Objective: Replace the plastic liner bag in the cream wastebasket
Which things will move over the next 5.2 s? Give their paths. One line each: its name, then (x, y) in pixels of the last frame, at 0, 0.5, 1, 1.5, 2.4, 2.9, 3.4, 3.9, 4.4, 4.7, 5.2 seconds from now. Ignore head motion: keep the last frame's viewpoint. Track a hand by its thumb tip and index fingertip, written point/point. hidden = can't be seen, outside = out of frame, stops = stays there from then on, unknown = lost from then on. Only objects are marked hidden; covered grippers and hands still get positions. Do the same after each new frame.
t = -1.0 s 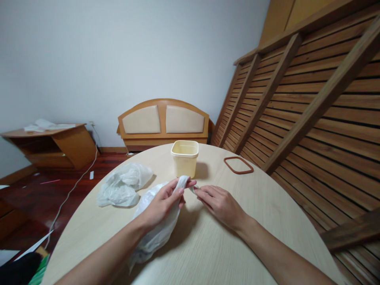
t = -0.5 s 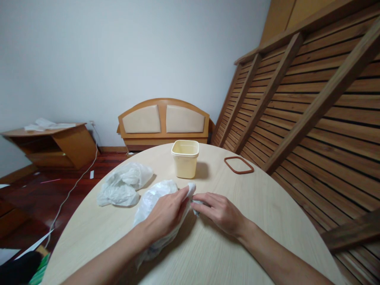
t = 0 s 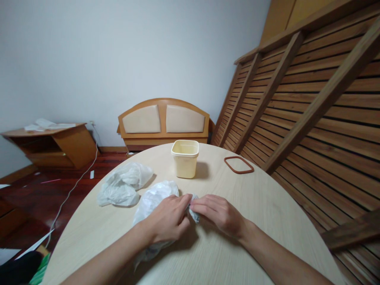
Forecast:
knotted white plastic bag: (156, 215) (157, 219) (159, 222) stops
left hand: (187, 216)/(190, 211) (188, 209)/(192, 203) (195, 205)/(201, 208) (192, 198)/(194, 203) (191, 197)/(194, 203) (189, 199)/(190, 203) (193, 209)/(191, 208) (197, 211)/(197, 209) (193, 200)/(194, 199) (194, 203)/(197, 196) (194, 203)/(197, 194)
right hand: (199, 213)/(191, 211) (202, 206)/(194, 202) (199, 208)/(195, 197) (198, 207)/(192, 199) (202, 204)/(191, 199) (203, 206)/(194, 202) (196, 212)/(192, 211) (197, 204)/(195, 203) (200, 210)/(190, 194) (201, 204)/(195, 199) (200, 199)/(192, 197)

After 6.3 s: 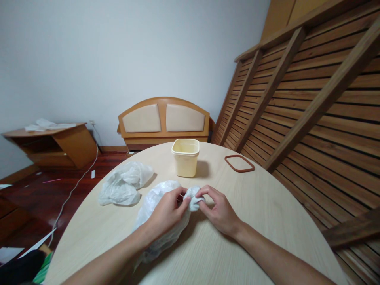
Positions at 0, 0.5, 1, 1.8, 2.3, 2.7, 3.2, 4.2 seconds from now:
knotted white plastic bag: (163, 220) (164, 218) (164, 216) (167, 219) (166, 219) (166, 218) (165, 219) (194, 213)
left hand: (191, 197)/(193, 193) (194, 204)/(197, 195) (190, 202)/(195, 202) (196, 196)/(194, 197) (193, 195)/(192, 184) (193, 200)/(193, 199) (191, 200)/(190, 203) (189, 200)/(187, 183)
right hand: (200, 201)/(196, 199) (201, 201)/(199, 203) (197, 201)/(195, 198) (198, 194)/(201, 195) (194, 199)/(192, 195) (194, 198)/(193, 201) (196, 194)/(194, 198) (194, 242)/(185, 192)

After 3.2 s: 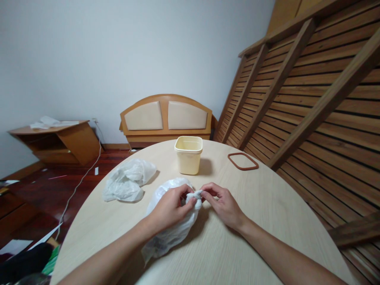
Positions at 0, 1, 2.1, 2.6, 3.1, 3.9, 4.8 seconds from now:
knotted white plastic bag: (170, 217) (200, 212) (214, 205) (213, 197) (213, 195) (227, 192) (275, 188)
left hand: (196, 198)/(194, 200) (194, 198)/(192, 180) (201, 230)/(199, 182) (197, 209)/(198, 182) (198, 210)/(200, 184) (195, 204)/(199, 195) (195, 205)/(199, 197)
right hand: (201, 192)/(199, 196) (199, 239)/(189, 190) (204, 218)/(203, 178) (207, 212)/(200, 180) (209, 209)/(201, 178) (208, 205)/(213, 175) (247, 181)/(259, 172)

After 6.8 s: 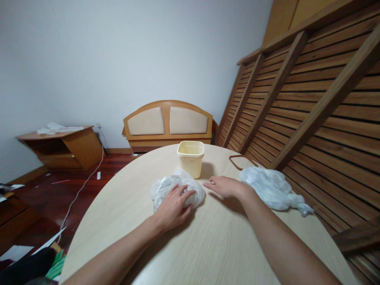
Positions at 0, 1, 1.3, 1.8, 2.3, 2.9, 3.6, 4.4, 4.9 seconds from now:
translucent white plastic liner bag: (177, 195) (201, 205) (209, 187) (209, 195) (204, 206) (204, 210) (193, 208) (194, 188) (196, 178)
left hand: (190, 206)/(197, 193) (187, 194)/(190, 186) (187, 191)/(187, 180) (192, 191)/(189, 171) (185, 185)/(185, 188) (184, 179)/(179, 184) (163, 173)/(163, 178) (155, 173)/(155, 174) (156, 170)/(152, 169)
right hand: (204, 186)/(209, 186) (205, 181)/(204, 184) (217, 160)/(216, 165) (206, 171)/(213, 180) (206, 170)/(209, 165) (192, 230)/(193, 193) (203, 239)/(203, 220) (215, 168)/(211, 165) (215, 162)/(219, 150)

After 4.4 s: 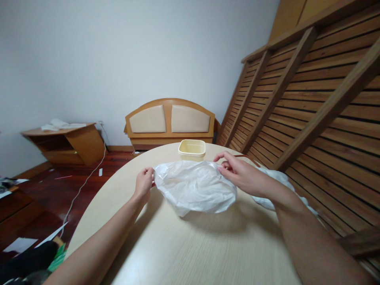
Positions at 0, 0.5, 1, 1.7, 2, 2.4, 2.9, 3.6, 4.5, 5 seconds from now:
translucent white plastic liner bag: (195, 187) (197, 177) (201, 171) (207, 187) (204, 192) (191, 182) (193, 180) (189, 181) (184, 174) (181, 173)
left hand: (156, 171)/(155, 172) (157, 169)/(153, 167) (152, 169)/(154, 168) (203, 213)/(190, 171) (195, 196)/(189, 174) (168, 167)/(166, 166) (156, 164)/(155, 165) (189, 190)/(187, 182) (166, 166)/(163, 169) (161, 167)/(157, 169)
right hand: (217, 168)/(213, 164) (217, 162)/(221, 148) (245, 148)/(245, 142) (219, 152)/(219, 150) (200, 170)/(199, 161) (202, 174)/(209, 172) (212, 172)/(211, 173) (209, 162)/(208, 163) (204, 178)/(205, 183) (215, 169)/(211, 172)

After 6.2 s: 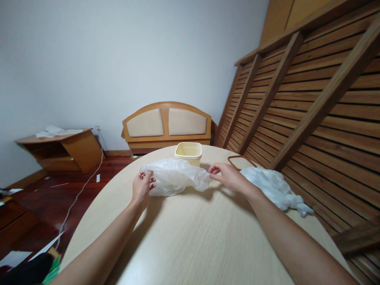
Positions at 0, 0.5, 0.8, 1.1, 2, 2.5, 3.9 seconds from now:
translucent white plastic liner bag: (176, 177) (180, 176) (182, 177) (186, 178) (195, 186) (197, 190) (196, 205)
left hand: (154, 171)/(151, 172) (148, 168)/(144, 170) (153, 165)/(151, 165) (173, 181)/(165, 161) (175, 191)/(179, 190) (181, 203)/(183, 203) (177, 191)/(181, 189)
right hand: (209, 175)/(208, 175) (219, 155)/(218, 156) (216, 161)/(213, 162) (212, 170)/(211, 174) (227, 180)/(220, 171) (222, 166)/(219, 170) unknown

